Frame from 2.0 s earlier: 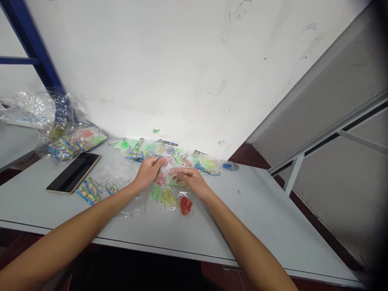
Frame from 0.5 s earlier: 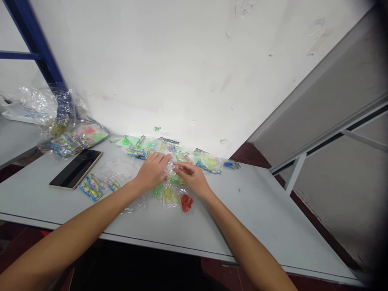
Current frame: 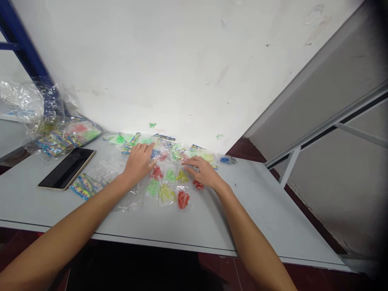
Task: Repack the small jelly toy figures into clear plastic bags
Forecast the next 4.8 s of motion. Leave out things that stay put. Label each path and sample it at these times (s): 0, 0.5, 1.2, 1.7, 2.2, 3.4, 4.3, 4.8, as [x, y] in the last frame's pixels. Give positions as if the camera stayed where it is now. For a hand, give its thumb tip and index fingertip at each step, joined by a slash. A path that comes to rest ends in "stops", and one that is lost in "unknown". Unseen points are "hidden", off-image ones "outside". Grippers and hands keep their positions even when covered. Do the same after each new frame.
clear plastic bag with colorful header: [154, 160] [154, 160] [156, 160] [158, 161] [159, 162] [163, 164] [168, 171] [168, 172]
yellow jelly toy in wrapper: [182, 177] [182, 177] [182, 175] [184, 177] [184, 178] [184, 163] [172, 167] [171, 167]
left hand: [153, 159]/[155, 145] [153, 159]/[155, 146] [154, 159]/[155, 147] [155, 161]/[159, 150] [158, 160]/[158, 152] [157, 165]/[163, 152] [166, 171]/[172, 150] [168, 173]/[172, 151]
right hand: [186, 168]/[181, 166] [181, 171]/[182, 163] [185, 179]/[188, 172] [184, 180]/[185, 169] [184, 176]/[187, 170] [188, 160]/[191, 156] [179, 162]/[181, 165] [180, 164]/[178, 167]

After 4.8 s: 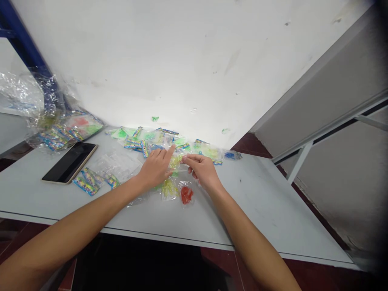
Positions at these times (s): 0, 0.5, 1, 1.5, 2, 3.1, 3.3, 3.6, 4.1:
yellow jelly toy in wrapper: [176, 162] [174, 164] [172, 166] [174, 171] stops
left hand: [171, 168]/[175, 145] [173, 168]/[176, 146] [176, 169]/[177, 147] [182, 166]/[180, 160] [180, 157]/[179, 165] [179, 154]/[178, 160] [178, 154]/[179, 161] [180, 164]/[179, 168] [180, 162]/[179, 167]
right hand: [184, 159]/[182, 161] [181, 160]/[179, 167] [181, 159]/[179, 160] [187, 154]/[187, 148] [188, 154]/[188, 149] [184, 156]/[183, 149] [184, 156]/[183, 153] stops

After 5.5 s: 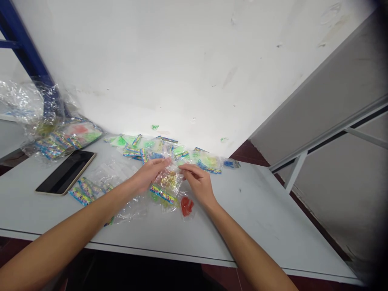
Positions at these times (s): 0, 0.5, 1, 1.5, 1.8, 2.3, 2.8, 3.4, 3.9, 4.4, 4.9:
clear plastic bag with colorful header: [167, 185] [168, 186] [176, 185] [170, 187] [164, 182] [162, 179] [164, 181] [166, 182] [165, 183] [169, 177] [195, 161]
yellow jelly toy in wrapper: [170, 181] [170, 182] [176, 180] [170, 183] [166, 178] [164, 175] [166, 177] [169, 179] [169, 179] [175, 176] [196, 159]
left hand: [173, 158]/[175, 166] [173, 163]/[172, 168] [172, 159]/[173, 162] [171, 170]/[168, 162] [171, 166]/[169, 165] [168, 154]/[170, 165] [172, 163]/[172, 165] [174, 165]/[172, 169] unknown
right hand: [184, 170]/[179, 168] [183, 169]/[180, 167] [184, 171]/[176, 171] [178, 169]/[171, 170] [181, 171]/[174, 168] [180, 173]/[171, 170] [176, 169]/[178, 169] [174, 170]/[176, 178] [178, 172]/[177, 168] [186, 170]/[183, 169] [204, 165]/[205, 154]

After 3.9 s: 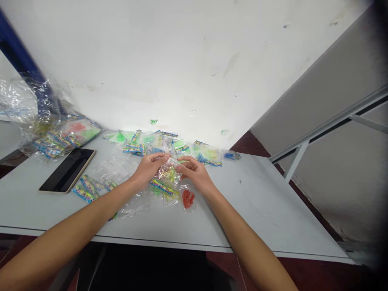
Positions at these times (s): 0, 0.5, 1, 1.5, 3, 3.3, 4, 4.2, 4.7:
clear plastic bag with colorful header: [166, 177] [170, 171] [195, 154] [191, 155] [192, 152] stops
yellow jelly toy in wrapper: [170, 174] [176, 170] [196, 152] stops
clear plastic bag with colorful header: [132, 205] [132, 205] [132, 205] [130, 201] [173, 163] [175, 165] [175, 166] [176, 165] [177, 163]
right hand: [179, 166]/[177, 162] [187, 163]/[184, 162] [205, 158]/[205, 147] [195, 162]/[192, 154] [182, 166]/[180, 160] [181, 167]/[178, 161] [182, 163]/[182, 160] stops

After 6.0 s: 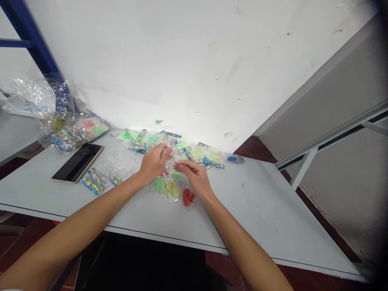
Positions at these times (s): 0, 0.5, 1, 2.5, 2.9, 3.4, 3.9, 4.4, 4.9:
clear plastic bag with colorful header: [170, 161] [178, 162] [177, 162] [165, 153] stops
left hand: [171, 148]/[170, 152] [185, 171]/[188, 149] [173, 167]/[182, 149] [164, 154]/[164, 139] [165, 154]/[165, 139] [165, 155]/[165, 140] [166, 155]/[166, 141] [167, 155]/[166, 141] [168, 154]/[164, 135]
right hand: [180, 164]/[176, 164] [187, 164]/[181, 157] [186, 160]/[180, 155] [182, 168]/[183, 165] [181, 172]/[184, 170] [181, 173]/[183, 167] [180, 173]/[179, 170] [180, 173]/[180, 170] [181, 173]/[183, 174]

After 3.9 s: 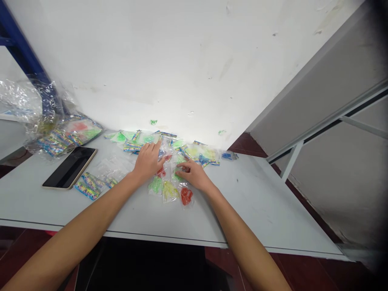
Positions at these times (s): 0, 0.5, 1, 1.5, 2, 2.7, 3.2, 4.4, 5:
clear plastic bag with colorful header: [162, 154] [162, 155] [162, 154] [165, 154] [163, 152] [163, 151] [169, 156] [173, 161] [173, 165]
green jelly toy in wrapper: [178, 174] [178, 173] [178, 172] [178, 172] [176, 173] [180, 170] [184, 161] [176, 160] [175, 165]
left hand: [163, 156]/[161, 141] [163, 155]/[162, 141] [164, 154]/[160, 135] [169, 155]/[162, 134] [165, 154]/[159, 132] [167, 154]/[160, 133] [166, 160]/[172, 139] [176, 168]/[174, 142] [177, 168]/[176, 143]
right hand: [177, 172]/[176, 169] [177, 172]/[176, 170] [178, 173]/[180, 173] [178, 173]/[181, 173] [179, 168]/[181, 173] [183, 163]/[184, 159] [191, 155]/[192, 155] [181, 159]/[184, 161] [177, 161]/[179, 164]

